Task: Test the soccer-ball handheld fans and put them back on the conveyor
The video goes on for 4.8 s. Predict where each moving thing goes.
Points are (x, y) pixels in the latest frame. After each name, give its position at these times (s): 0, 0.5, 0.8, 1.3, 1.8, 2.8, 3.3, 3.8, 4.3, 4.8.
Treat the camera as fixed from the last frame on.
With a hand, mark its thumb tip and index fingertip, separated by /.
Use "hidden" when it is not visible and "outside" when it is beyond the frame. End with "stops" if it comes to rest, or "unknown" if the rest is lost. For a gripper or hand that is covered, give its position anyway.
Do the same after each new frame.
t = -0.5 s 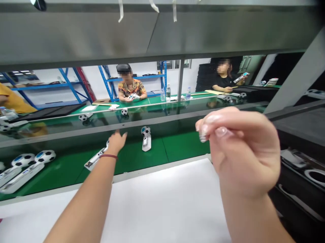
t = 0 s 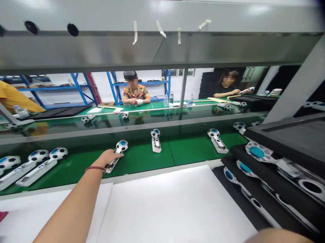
soccer-ball handheld fan: (116, 155) (142, 145) (139, 153) (138, 157) (137, 159) (138, 157) (145, 155) (122, 143) (126, 157) (129, 158)
left hand: (124, 155)/(117, 155) (125, 130)/(142, 133) (135, 133)/(139, 131) (133, 135)/(127, 128) (135, 140)/(120, 125) (136, 140)/(120, 124) (143, 144)/(130, 122) (130, 146)/(129, 138) (127, 144)/(130, 140) (131, 144)/(136, 147)

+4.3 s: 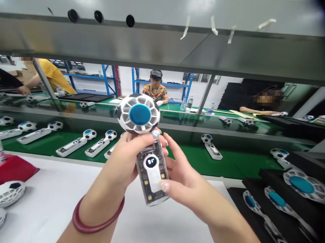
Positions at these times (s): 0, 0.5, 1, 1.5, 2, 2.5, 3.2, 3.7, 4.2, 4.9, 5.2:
soccer-ball handheld fan: hidden hidden hidden hidden hidden hidden hidden (145, 141) (146, 140) (173, 147) (173, 147)
soccer-ball handheld fan: (102, 143) (102, 143) (102, 143) (102, 143) (102, 143) (102, 143) (102, 143) (102, 143) (102, 143) (186, 145) hidden
soccer-ball handheld fan: (111, 151) (111, 151) (111, 151) (111, 151) (111, 151) (111, 151) (111, 151) (111, 151) (111, 151) (188, 152) (202, 169)
left hand: (160, 134)/(161, 132) (161, 136)/(164, 140) (162, 135)/(165, 141) (162, 137)/(165, 137) (164, 136)/(165, 139) (163, 135)/(164, 136) (162, 135)/(163, 135) unknown
right hand: (157, 180)/(165, 135) (155, 176)/(163, 136) (156, 175)/(162, 135) (156, 175)/(164, 136) (155, 173)/(163, 135) (154, 171)/(163, 136) (152, 170)/(161, 135) (262, 128)/(252, 113) (183, 145)/(183, 135) (177, 146)/(176, 145) (189, 148)/(180, 153)

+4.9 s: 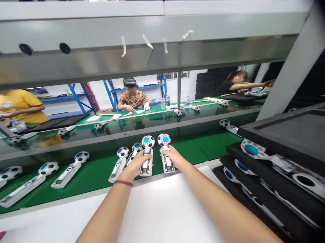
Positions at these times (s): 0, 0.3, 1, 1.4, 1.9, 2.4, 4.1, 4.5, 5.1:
soccer-ball handheld fan: (119, 164) (119, 164) (119, 164) (119, 164) (119, 164) (119, 164) (119, 164) (119, 164) (177, 151)
soccer-ball handheld fan: (147, 155) (138, 179) (144, 193) (145, 192) (146, 190) (146, 190) hidden (107, 162) (147, 144)
soccer-ball handheld fan: (166, 153) (170, 167) (163, 181) (163, 182) (164, 182) (163, 182) hidden hidden (166, 151)
soccer-ball handheld fan: (70, 169) (70, 169) (70, 169) (70, 169) (70, 169) (70, 169) (70, 169) (70, 169) (135, 155)
left hand: (152, 153)/(150, 153) (131, 152)/(145, 159) (152, 194)/(147, 180) (154, 195)/(148, 179) (152, 193)/(147, 180) (154, 197)/(146, 180) unknown
right hand: (161, 148)/(161, 146) (167, 149)/(163, 155) (160, 189)/(160, 173) (160, 189)/(159, 176) (162, 190)/(160, 175) (163, 197)/(160, 174) unknown

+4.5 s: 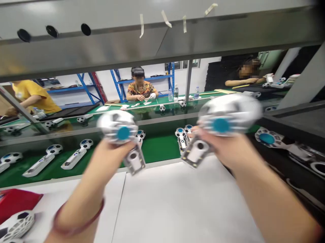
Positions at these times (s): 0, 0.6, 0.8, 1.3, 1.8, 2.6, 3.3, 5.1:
soccer-ball handheld fan: (181, 140) (184, 140) (185, 139) (186, 144) (171, 162) (170, 163) (170, 164) hidden
soccer-ball handheld fan: (125, 140) (227, 119) stops
soccer-ball handheld fan: (140, 138) (144, 141) (150, 140) (162, 166) (152, 172) (153, 170) (155, 171) hidden
left hand: (136, 136)/(132, 135) (146, 143)/(144, 146) (155, 142)/(152, 144) (155, 143)/(161, 149) (156, 170)/(151, 164) (159, 177)/(154, 163) (162, 180)/(155, 163) unknown

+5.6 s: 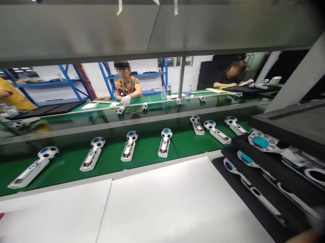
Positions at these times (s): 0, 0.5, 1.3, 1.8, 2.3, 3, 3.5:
soccer-ball handheld fan: (165, 142) (165, 142) (173, 154) (159, 171) stops
soccer-ball handheld fan: (129, 146) (129, 146) (141, 166) (141, 179) stops

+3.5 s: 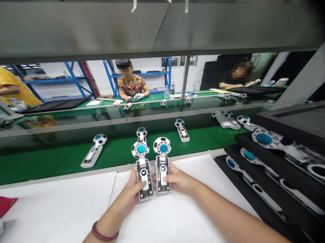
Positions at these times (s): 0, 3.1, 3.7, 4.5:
soccer-ball handheld fan: (162, 165) (196, 124) stops
soccer-ball handheld fan: (143, 171) (172, 123) stops
soccer-ball handheld fan: (142, 136) (173, 137) (167, 154) (165, 169)
soccer-ball handheld fan: (94, 151) (135, 145) (138, 154) (146, 171)
left hand: (149, 180)/(145, 163) (141, 145)/(137, 147) unknown
right hand: (163, 181)/(159, 160) (170, 140)/(174, 135) (168, 131)/(161, 141) (162, 180)/(162, 166)

